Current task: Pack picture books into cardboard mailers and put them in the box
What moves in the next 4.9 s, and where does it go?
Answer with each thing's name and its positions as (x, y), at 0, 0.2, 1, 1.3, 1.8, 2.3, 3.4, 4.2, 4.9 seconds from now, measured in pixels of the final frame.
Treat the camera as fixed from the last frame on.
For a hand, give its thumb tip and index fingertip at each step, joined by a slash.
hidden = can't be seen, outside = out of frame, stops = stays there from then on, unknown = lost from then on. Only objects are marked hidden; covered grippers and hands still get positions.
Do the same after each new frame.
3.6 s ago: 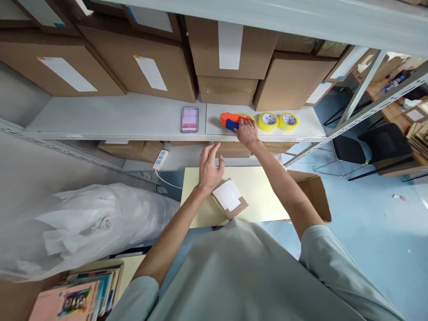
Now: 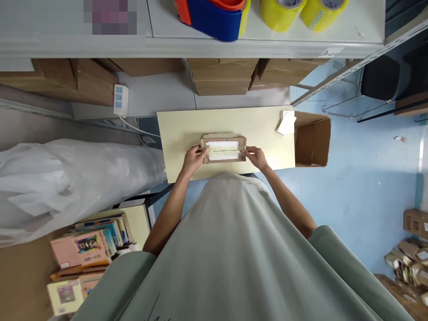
small cardboard mailer with white labels: (223, 149) (234, 139) (236, 144) stops
left hand: (209, 148)/(207, 149) (221, 148)/(217, 147) (226, 153)/(219, 140) (243, 136)/(244, 130) (266, 137)/(269, 133) (277, 136)/(279, 137) (278, 135)/(280, 136) (279, 138)/(281, 139) (280, 130)/(278, 138)
right hand: (240, 148)/(242, 153) (252, 145)/(251, 143) (273, 144)/(269, 140) (282, 136)/(278, 130) (283, 135)/(278, 133) (285, 129)/(279, 132) (285, 121)/(287, 119) (295, 115)/(290, 118) (284, 138)/(282, 139)

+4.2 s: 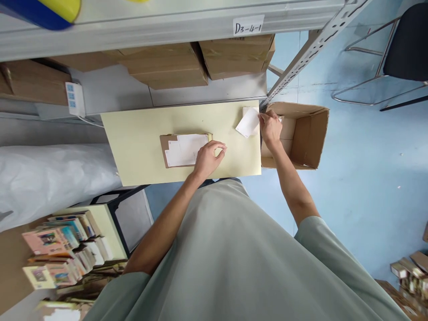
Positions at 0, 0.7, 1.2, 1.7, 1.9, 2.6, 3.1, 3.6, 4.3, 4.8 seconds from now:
white adhesive label: (248, 123) (243, 134) (241, 138) (248, 140) (247, 140) (248, 149) (222, 159) (195, 171) (73, 199) (32, 201)
left hand: (223, 150)/(227, 151) (232, 137)/(233, 146) (234, 141)/(233, 147) (242, 145)/(242, 151) (241, 145)/(242, 151) (244, 154)/(243, 161) (215, 167)/(209, 175) (176, 173)/(180, 175) (47, 194)/(80, 179) outside/(18, 179)
right hand: (259, 115)/(257, 117) (239, 146)/(240, 146) (242, 122)/(244, 130) (241, 128)/(249, 132) (244, 129)/(247, 133) (242, 130)/(247, 132) (233, 127)/(234, 145) (210, 164)/(224, 168) (95, 199)/(123, 189) (78, 198)/(104, 186)

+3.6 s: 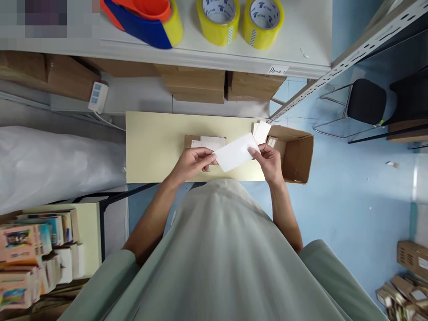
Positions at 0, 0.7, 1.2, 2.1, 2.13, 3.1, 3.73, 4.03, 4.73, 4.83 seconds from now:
white adhesive label: (237, 152) (165, 154) (139, 151) (163, 153) (164, 153) (176, 171) (167, 162) (162, 158) (150, 154) (146, 155)
white label backing paper: hidden hidden hidden hidden hidden hidden hidden (153, 153) (79, 132) (72, 130)
left hand: (219, 155)/(216, 160) (133, 151)/(148, 147) (99, 160)/(114, 136) (124, 166)/(133, 141) (126, 166)/(134, 141) (175, 176)/(178, 156) (163, 170)/(163, 147) (142, 161)/(137, 137) unknown
right hand: (249, 148)/(253, 156) (181, 154)/(189, 155) (160, 155)/(173, 153) (182, 154)/(192, 151) (184, 154)/(193, 151) (175, 174)/(176, 176) (172, 165)/(176, 171) (164, 158)/(176, 164) (149, 160)/(161, 167) (145, 160)/(157, 167)

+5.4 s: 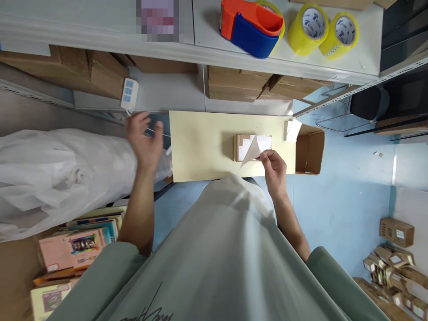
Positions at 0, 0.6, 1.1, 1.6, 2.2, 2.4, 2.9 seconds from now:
white adhesive label: (252, 151) (280, 153) (286, 154) (276, 156) (271, 155) (267, 156) (256, 159)
left hand: (160, 126)/(147, 115) (280, 154)/(270, 149) (289, 151)/(276, 148) (279, 160)/(271, 149) (259, 154)/(248, 147) (257, 156)/(247, 150) (247, 158)/(237, 153)
right hand: (263, 152)/(260, 158) (290, 147)/(281, 153) (301, 146)/(296, 147) (289, 156)/(289, 158) (291, 156)/(289, 159) (286, 156)/(283, 160) (271, 155)/(269, 161)

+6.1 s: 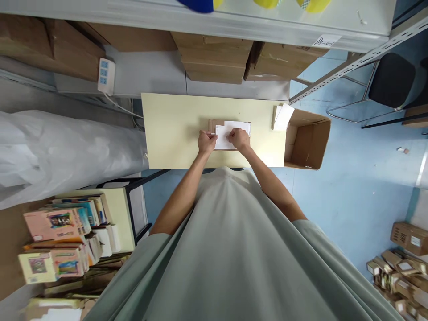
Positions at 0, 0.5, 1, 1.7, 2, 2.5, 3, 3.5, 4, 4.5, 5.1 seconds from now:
small cardboard mailer with white labels: (229, 135) (229, 135) (229, 135) (229, 135) (231, 134) (234, 134) (232, 137) (230, 152) (239, 172) (271, 176) (323, 180)
white adhesive label: (225, 141) (224, 141) (225, 141) (223, 142) (224, 141) (225, 141) (224, 140) (227, 153) hidden hidden hidden
left hand: (216, 136)/(210, 132) (216, 136)/(210, 133) (215, 137)/(211, 133) (215, 144)/(212, 137) (215, 145)/(212, 137) (214, 145)/(211, 137) (214, 143)/(203, 137) (218, 157)/(210, 149) (222, 167)/(220, 160) (245, 170)/(241, 164) (292, 177)/(287, 169)
right hand: (229, 137)/(228, 138) (222, 138)/(224, 140) (220, 133)/(226, 136) (214, 138)/(222, 134) (231, 142)/(234, 146) (240, 130)/(241, 135) (241, 144)/(248, 143) (242, 160)/(244, 156) (256, 169)/(256, 165) (278, 175)/(274, 169) (324, 182)/(316, 178)

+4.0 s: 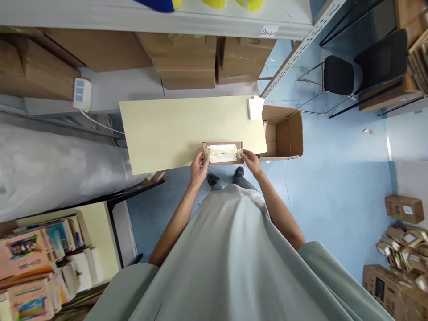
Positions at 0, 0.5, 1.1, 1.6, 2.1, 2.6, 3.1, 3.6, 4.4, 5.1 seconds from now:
small cardboard mailer with white labels: (223, 152) (244, 151) (287, 152) (291, 141) (296, 132) (298, 131) (280, 135) (269, 131) (266, 129) (266, 129)
left hand: (208, 156)/(205, 151) (230, 154)/(225, 150) (276, 155)/(271, 150) (279, 139)/(275, 135) (288, 129)/(285, 124) (303, 128)/(299, 123) (283, 136)/(281, 130) (272, 133)/(270, 127) (270, 139)/(269, 136) (283, 126)/(281, 125)
right hand: (240, 151)/(240, 150) (262, 153)/(258, 151) (306, 154)/(298, 154) (309, 145)/(303, 149) (308, 139)/(304, 144) (303, 143)/(303, 143) (281, 144)/(281, 143) (269, 138)/(269, 138) (270, 138)/(270, 137) (291, 128)/(287, 129)

